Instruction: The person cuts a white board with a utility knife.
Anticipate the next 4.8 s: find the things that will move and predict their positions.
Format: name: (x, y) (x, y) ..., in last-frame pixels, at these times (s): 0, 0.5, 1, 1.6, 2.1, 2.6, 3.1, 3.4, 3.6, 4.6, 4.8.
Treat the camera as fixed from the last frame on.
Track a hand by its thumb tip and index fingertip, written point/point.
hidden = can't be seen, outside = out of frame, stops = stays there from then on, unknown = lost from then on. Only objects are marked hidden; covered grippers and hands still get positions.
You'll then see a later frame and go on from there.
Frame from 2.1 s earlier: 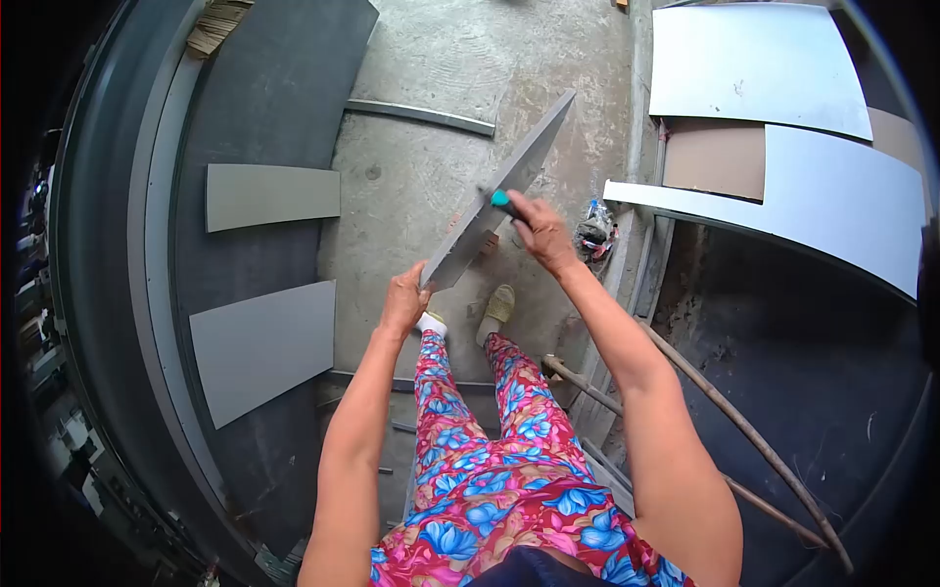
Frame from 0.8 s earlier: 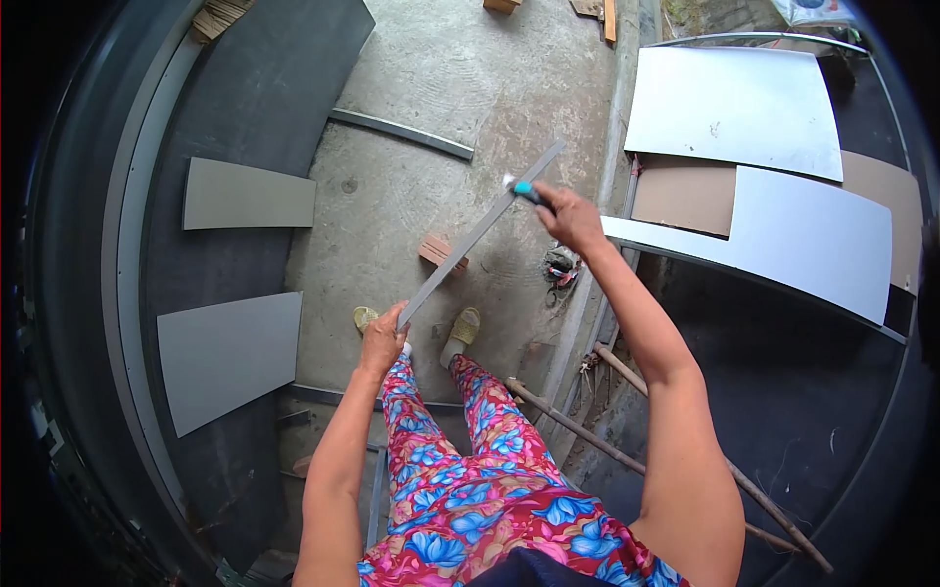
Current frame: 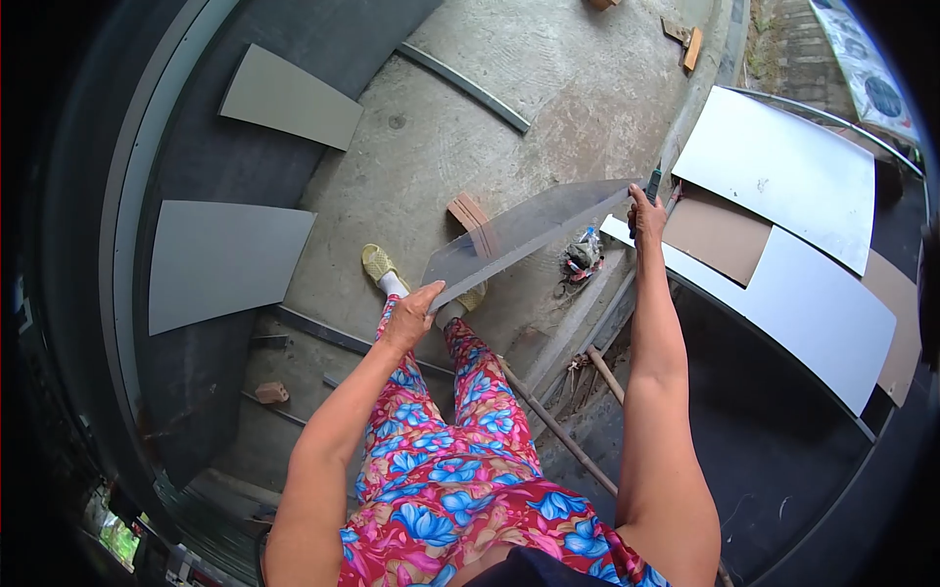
gray rectangular board: (521, 232) (509, 237) (485, 247) (480, 257) stops
teal and black utility knife: (651, 191) (643, 197) (605, 232) (487, 305) (488, 315) (550, 296) (524, 317) (508, 330) (531, 311) (637, 250) (602, 265)
left hand: (432, 310)/(442, 282) (410, 305)/(422, 278) (391, 313)/(406, 286) (410, 315)/(421, 296) (410, 315)/(423, 296) (411, 317)/(423, 299) (412, 318)/(424, 299) (414, 319)/(426, 299) (414, 319)/(426, 300) (408, 324)/(420, 306) (404, 323)/(417, 304)
right hand: (631, 185)/(633, 194) (627, 201)/(627, 203) (598, 243)/(614, 224) (494, 326)/(495, 293) (493, 335)/(494, 302) (556, 287)/(550, 271) (532, 308)/(525, 292) (522, 315)/(514, 298) (540, 306)/(532, 291) (645, 238)/(636, 234) (609, 253)/(600, 246)

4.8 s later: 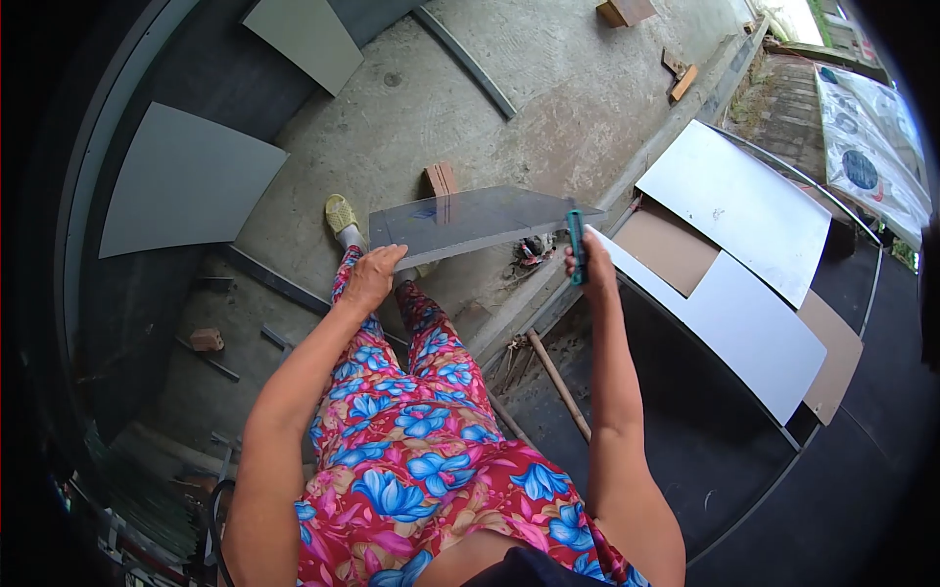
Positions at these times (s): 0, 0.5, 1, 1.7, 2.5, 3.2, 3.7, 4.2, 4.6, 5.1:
gray rectangular board: (474, 220) (480, 219) (472, 217) (467, 209) (502, 166) (521, 160) (522, 196) (474, 223) (466, 231) (538, 245)
teal and black utility knife: (576, 244) (600, 221) (545, 223) (507, 223) (460, 237) (484, 212) (596, 191) (583, 196) (554, 215) (624, 257)
left hand: (387, 264)/(404, 247) (390, 264)/(407, 245) (392, 256)/(409, 237) (374, 246)/(380, 227) (425, 230)/(435, 204) (451, 215)/(458, 191) (423, 239)/(435, 217) (343, 255)/(357, 237) (401, 254)/(414, 240) (450, 262)/(473, 248)
right hand: (586, 234)/(576, 227) (604, 224)/(602, 213) (549, 243)/(554, 214) (507, 245)/(520, 210) (466, 261)/(470, 221) (477, 238)/(492, 202) (585, 195)/(605, 189) (568, 200)/(568, 197) (546, 227)/(547, 221) (617, 267)/(620, 260)

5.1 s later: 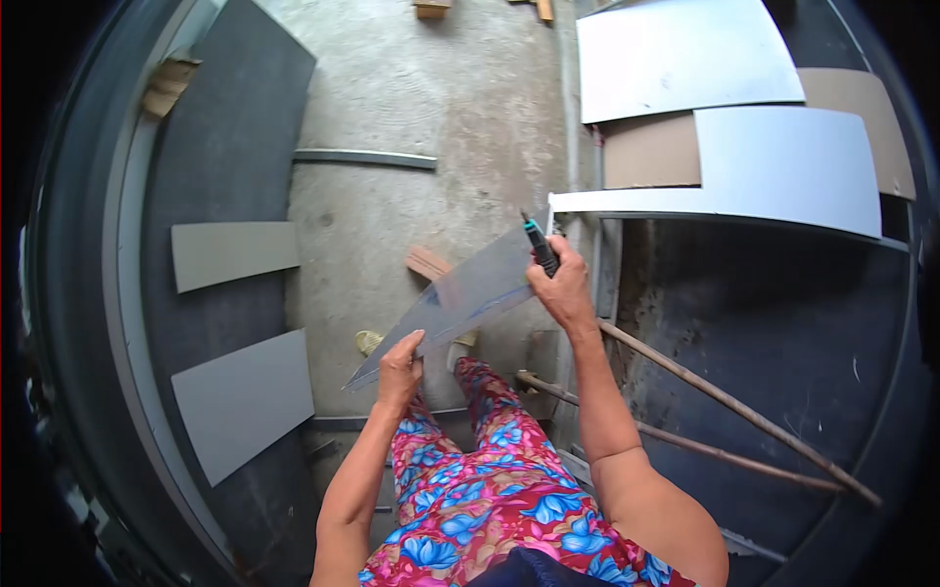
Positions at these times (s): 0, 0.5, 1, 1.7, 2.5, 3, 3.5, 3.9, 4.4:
gray rectangular board: (460, 298) (528, 266) (505, 299) (475, 287) (435, 221) (437, 211) (469, 201) (514, 176) (550, 94)
teal and black utility knife: (539, 245) (521, 279) (393, 309) (460, 355) (486, 257) (471, 248) (487, 241) (505, 244) (529, 154)
left hand: (416, 357)/(424, 334) (417, 339)/(426, 319) (389, 336)/(393, 325) (379, 284)/(396, 273) (322, 182)/(335, 180) (330, 179)/(338, 177) (374, 144)/(375, 147) (475, 95)/(475, 99) (526, 32)/(527, 37)
right hand: (537, 262)/(542, 249) (519, 298)/(531, 285) (391, 327)/(406, 322) (453, 367)/(465, 358) (490, 235)/(478, 251) (475, 222)/(468, 248) (509, 227)/(497, 235) (533, 240)/(520, 244) (551, 158)/(541, 162)

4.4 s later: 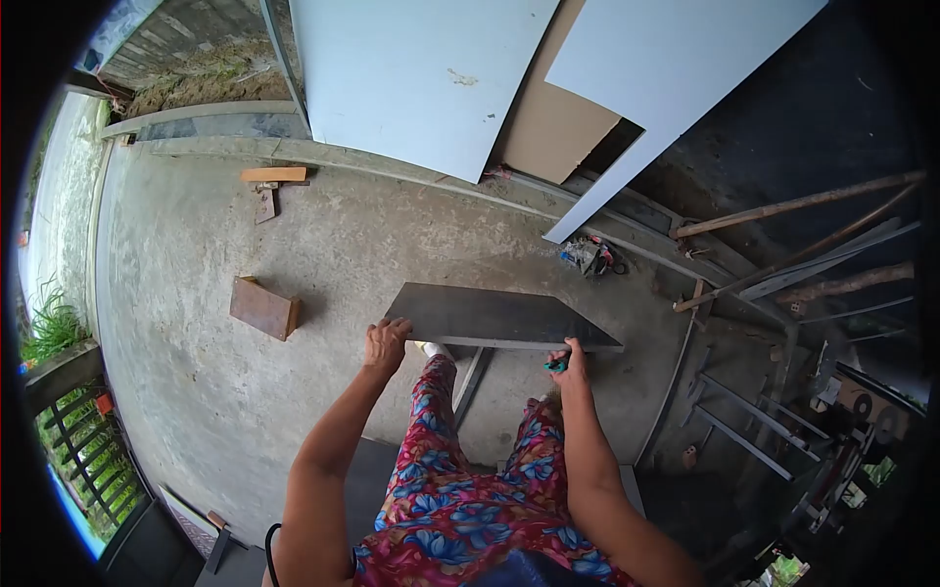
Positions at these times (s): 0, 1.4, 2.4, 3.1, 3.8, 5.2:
gray rectangular board: (492, 317) (347, 252) (334, 256) (337, 259) (336, 255) (202, 326)
teal and black utility knife: (560, 361) (390, 244) (335, 250) (398, 197) (378, 260) (231, 330)
left hand: (402, 332)/(408, 329) (288, 331)/(287, 321) (283, 327)/(287, 323) (291, 333)/(296, 326) (292, 337)/(297, 329) (183, 394)/(182, 380)
right hand: (566, 336)/(567, 346) (376, 252)/(397, 245) (344, 259)/(331, 237) (395, 208)/(401, 185) (358, 222)/(387, 237) (218, 306)/(229, 308)

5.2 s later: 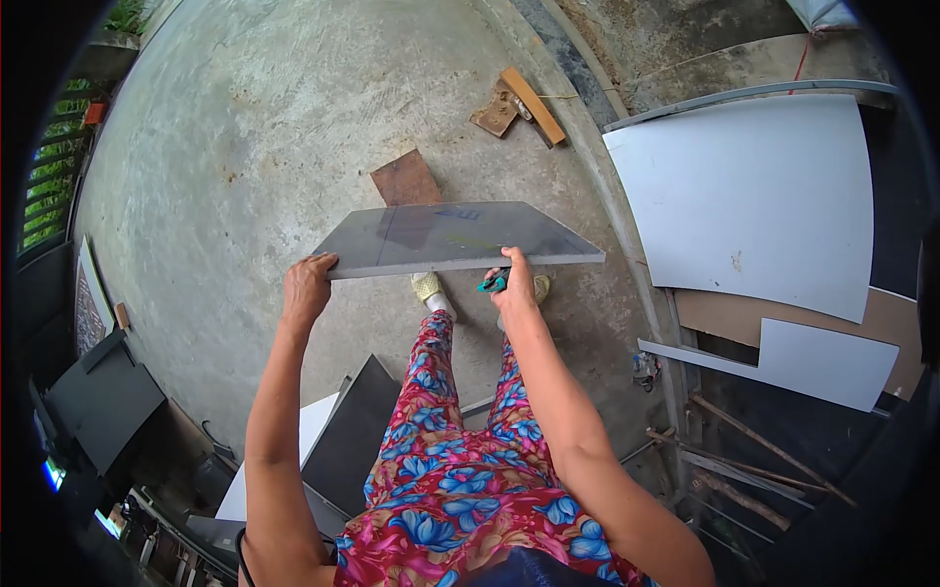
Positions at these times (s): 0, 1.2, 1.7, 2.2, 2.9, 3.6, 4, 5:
gray rectangular board: (452, 238) (433, 201) (436, 204) (433, 204) (436, 200) (416, 226) (391, 242) (365, 282)
teal and black utility knife: (495, 282) (467, 210) (441, 223) (575, 186) (598, 174) (530, 221) stops
left hand: (320, 275)/(334, 257) (319, 251)/(321, 241) (320, 253)/(322, 243) (324, 258)/(325, 248) (327, 261)/(327, 250) (347, 302)/(353, 285) (354, 309)/(358, 294) (372, 306)/(373, 306)
right hand: (505, 248)/(504, 254) (470, 233)/(477, 198) (456, 248)/(449, 215) (574, 200)/(584, 170) (581, 174)/(606, 176) (502, 204)/(523, 217) (498, 205)/(516, 214) (500, 198)/(513, 207)

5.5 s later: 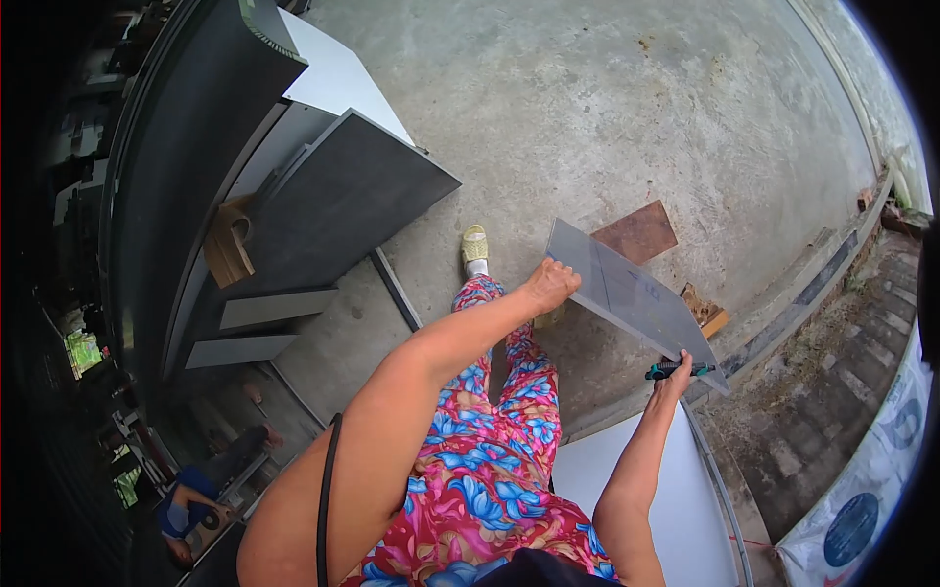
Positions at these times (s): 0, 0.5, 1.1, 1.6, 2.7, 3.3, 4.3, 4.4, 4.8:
gray rectangular board: (629, 299) (413, 255) (326, 248) (317, 242) (352, 232) (372, 291) hidden hidden hidden
teal and black utility knife: (674, 370) (535, 284) (382, 248) (366, 228) (448, 280) (572, 456) (481, 516) (491, 528) (454, 525)
left hand: (565, 285)/(567, 284) (371, 312)/(380, 292) (300, 317)/(303, 303) (291, 291)/(282, 280) (314, 289)/(294, 277) (452, 334)/(464, 304) (635, 499)/(654, 497) (625, 554)/(640, 555) outside
right hand: (685, 349)/(682, 351) (520, 269)/(522, 274) (366, 247)/(376, 251) (350, 230)/(358, 237) (431, 288)/(448, 289) (558, 458)/(566, 458) (486, 512)/(477, 508) (497, 525)/(490, 518) (459, 522)/(451, 517)

